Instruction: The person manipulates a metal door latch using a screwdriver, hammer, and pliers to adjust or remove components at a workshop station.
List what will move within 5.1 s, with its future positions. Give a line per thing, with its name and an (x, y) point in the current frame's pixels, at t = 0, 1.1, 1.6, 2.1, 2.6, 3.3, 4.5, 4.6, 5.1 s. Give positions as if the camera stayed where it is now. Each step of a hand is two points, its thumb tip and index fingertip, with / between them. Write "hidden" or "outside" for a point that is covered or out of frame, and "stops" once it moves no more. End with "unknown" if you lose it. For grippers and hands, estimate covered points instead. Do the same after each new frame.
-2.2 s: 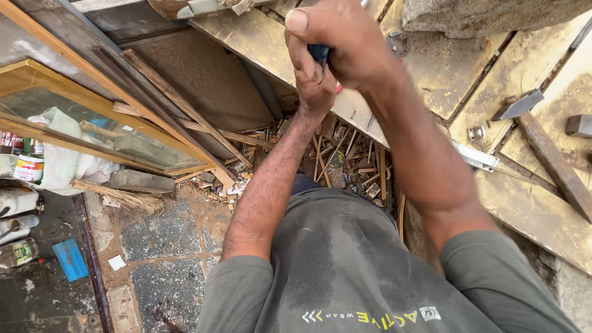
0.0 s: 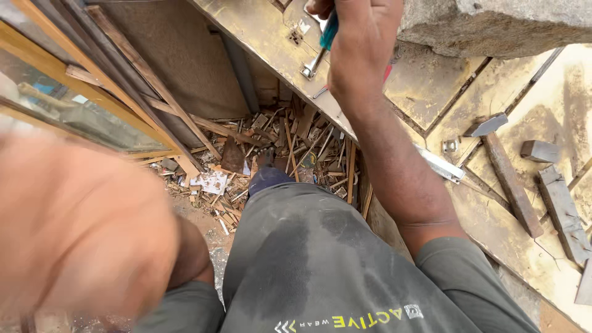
teal-handled screwdriver: (327, 39) (349, 29) (348, 15) (339, 22) (349, 12) (336, 15) (343, 16) (365, 24) (362, 26)
left hand: (177, 101)/(118, 48) (343, 52)/(330, 45) (334, 50)/(334, 37) (328, 54)/(328, 43) (325, 51)/(325, 38) (327, 42)/(319, 36) (339, 55)/(337, 35) (341, 56)/(340, 37) (331, 54)/(334, 37)
right hand: outside/(329, 5) outside/(336, 3) outside outside/(331, 23) outside outside outside outside outside

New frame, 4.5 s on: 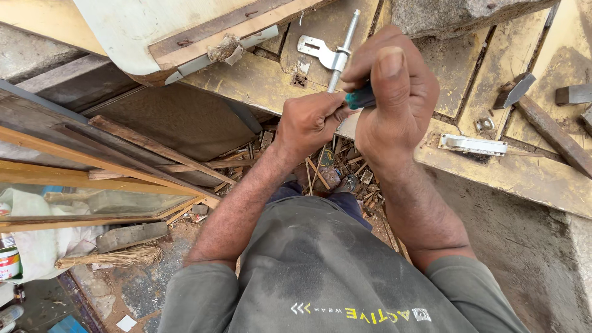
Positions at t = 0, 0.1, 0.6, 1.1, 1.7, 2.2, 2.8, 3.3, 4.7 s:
teal-handled screwdriver: (357, 98) (380, 102) (377, 102) (373, 102) (363, 104) (393, 95) (375, 91) (364, 88) (401, 120)
left hand: (352, 112)/(346, 98) (356, 115)/(351, 100) (344, 113)/(343, 100) (355, 116)/(346, 99) (351, 114)/(350, 98) (333, 104)/(341, 92) (331, 113)/(336, 102) (329, 114)/(336, 101) (371, 96)/(365, 95)
right hand: (400, 62)/(358, 101) (407, 60)/(370, 102) (416, 58)/(366, 104) (413, 52)/(372, 83) (381, 75)/(368, 76) (426, 54)/(410, 52) (413, 46)/(396, 44) (391, 44)/(374, 46) (477, 108)/(467, 134)

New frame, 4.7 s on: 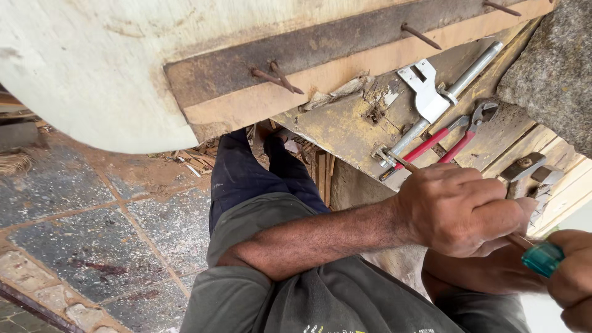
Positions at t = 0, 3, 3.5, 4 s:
teal-handled screwdriver: (523, 245) (562, 248) (555, 244) (542, 214)
left hand: (535, 232)/(513, 211) (571, 230)/(546, 218) (570, 211)/(539, 205) (562, 208)/(519, 205)

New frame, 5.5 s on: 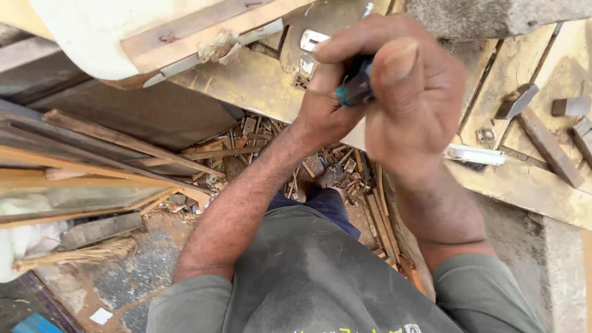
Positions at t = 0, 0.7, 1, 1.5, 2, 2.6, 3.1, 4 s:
teal-handled screwdriver: (350, 91) (363, 76) (368, 56) (375, 24) (355, 30) (354, 81) (345, 21) (368, 70)
left hand: (373, 89)/(374, 77) (365, 79)/(361, 57) (343, 74)/(349, 56) (358, 60)/(355, 56) (358, 61)/(351, 59) (354, 84)/(347, 69) (362, 68)/(356, 61) (354, 84)/(352, 80)
right hand: (401, 76)/(336, 105) (409, 4)/(361, 67) (394, 37)/(370, 70) (395, 42)/(377, 62) (387, 57)/(372, 59) (332, 59)/(350, 73) (355, 41)/(357, 61) (386, 17)/(359, 45)

